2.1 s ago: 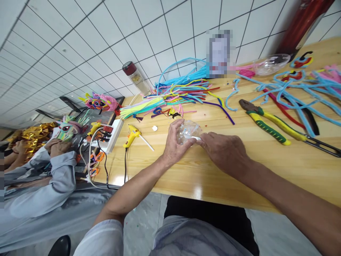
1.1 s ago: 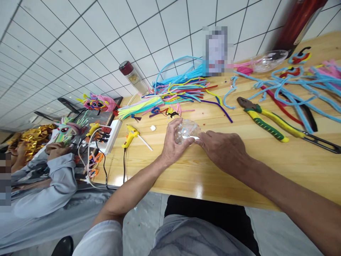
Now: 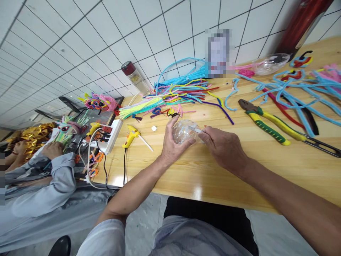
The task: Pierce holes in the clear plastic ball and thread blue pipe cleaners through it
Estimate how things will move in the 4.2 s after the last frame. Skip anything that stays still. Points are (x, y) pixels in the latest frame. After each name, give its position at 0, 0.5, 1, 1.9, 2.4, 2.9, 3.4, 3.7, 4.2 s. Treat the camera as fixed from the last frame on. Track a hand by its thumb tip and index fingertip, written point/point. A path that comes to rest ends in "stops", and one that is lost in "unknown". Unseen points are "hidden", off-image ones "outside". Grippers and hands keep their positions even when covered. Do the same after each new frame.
small metal craft knife: (198, 131) (195, 140) (192, 139) (196, 132) (196, 137) stops
left hand: (193, 141)/(179, 117) (189, 136)/(186, 138) (162, 119)/(163, 129) (193, 138)/(181, 116) (195, 139)/(185, 120) (193, 140)/(185, 121) (193, 139)/(186, 123) (193, 139)/(185, 124) (192, 138)/(183, 123)
right hand: (200, 133)/(203, 139) (194, 139)/(201, 141) (194, 142)/(199, 140) (199, 134)/(205, 138) (196, 139)/(201, 141) (197, 139)/(202, 141) (197, 139)/(202, 143) (196, 140)/(201, 144) (194, 140)/(199, 145)

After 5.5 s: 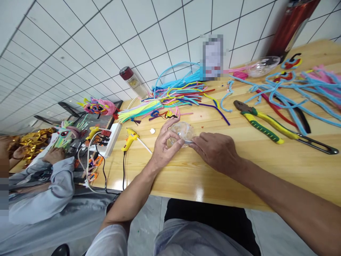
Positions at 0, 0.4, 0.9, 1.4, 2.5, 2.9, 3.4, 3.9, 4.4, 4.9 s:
small metal craft knife: (190, 143) (191, 138) (193, 135) (192, 139) stops
left hand: (184, 141)/(180, 142) (157, 123)/(158, 122) (190, 140)/(181, 122) (193, 142)/(184, 123) (191, 140)/(184, 125) (189, 140)/(182, 125) (189, 139)/(181, 125) (191, 141)/(182, 124) (191, 140)/(183, 125) (190, 139)/(181, 123)
right hand: (190, 144)/(195, 144) (194, 140)/(198, 143) (196, 137)/(201, 141) (195, 139)/(200, 142) (194, 140)/(199, 144) (193, 140)/(198, 145) (193, 139)/(197, 145) (196, 139)/(201, 143) (194, 139)/(201, 145) (195, 140)/(203, 146)

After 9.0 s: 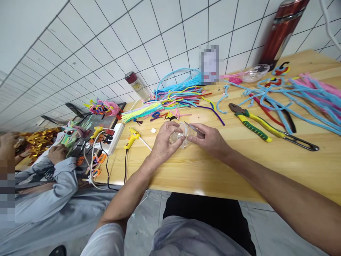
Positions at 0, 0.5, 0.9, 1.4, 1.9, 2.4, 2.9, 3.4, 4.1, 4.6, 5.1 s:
small metal craft knife: (196, 130) (196, 132) (194, 134) (189, 137) stops
left hand: (184, 136)/(182, 133) (177, 130)/(177, 132) (187, 143)/(179, 120) (188, 140)/(179, 122) (188, 141)/(183, 125) stops
right hand: (188, 137)/(188, 126) (187, 139)/(186, 127) (186, 140)/(184, 128) (191, 138)/(195, 141) (190, 139)/(195, 141) (190, 139)/(194, 141) (191, 138)/(198, 141) stops

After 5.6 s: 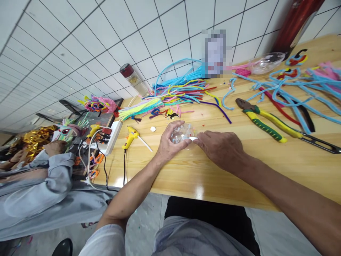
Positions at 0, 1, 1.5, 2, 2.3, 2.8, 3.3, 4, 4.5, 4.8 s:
clear plastic ball: (182, 134) (182, 134) (183, 135) (183, 137) (183, 138) (184, 141) (166, 135) (166, 133) (173, 134) (169, 135)
small metal craft knife: (193, 138) (192, 139) (193, 136) (190, 140) (186, 146) (209, 114) (197, 127) (206, 132) (215, 137) (215, 137)
left hand: (191, 139)/(184, 124) (192, 140)/(184, 125) (192, 141)/(183, 123) (185, 138)/(183, 136) (165, 124)/(165, 133) (187, 141)/(175, 114) (180, 136)/(172, 116) (174, 145)/(165, 112) (191, 144)/(169, 118) (179, 153)/(165, 115)
right hand: (195, 139)/(202, 142) (195, 140)/(202, 142) (195, 137)/(201, 140) (192, 141)/(200, 142) (191, 145)/(198, 146) (211, 118)/(210, 118) (200, 125)/(198, 107) (177, 134)/(179, 113) (179, 133)/(182, 115) (179, 142)/(185, 111)

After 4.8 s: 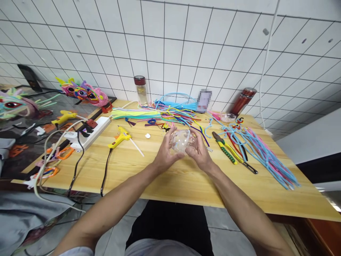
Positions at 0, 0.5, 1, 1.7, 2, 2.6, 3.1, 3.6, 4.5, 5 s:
clear plastic ball: (182, 141) (181, 143) (176, 139) (181, 145) (181, 146) (181, 146) (182, 147) stops
small metal craft knife: (210, 150) (210, 150) (204, 142) (199, 134) (194, 136) (188, 148) (187, 148) (187, 149) stops
left hand: (185, 156)/(175, 126) (188, 156)/(179, 131) (181, 141)/(171, 129) (186, 152)/(179, 132) (189, 157)/(180, 134) (187, 155)/(179, 135) (187, 149)/(179, 137) (187, 149)/(179, 138) (189, 150)/(180, 138) (189, 151)/(179, 137)
right hand: (185, 148)/(189, 128) (178, 155)/(190, 130) (181, 149)/(184, 130) (204, 140)/(202, 138) (200, 140)/(197, 142) (192, 149)/(189, 150) (191, 150)/(190, 152) (191, 150)/(189, 155) (192, 151)/(193, 156) (191, 152)/(192, 157)

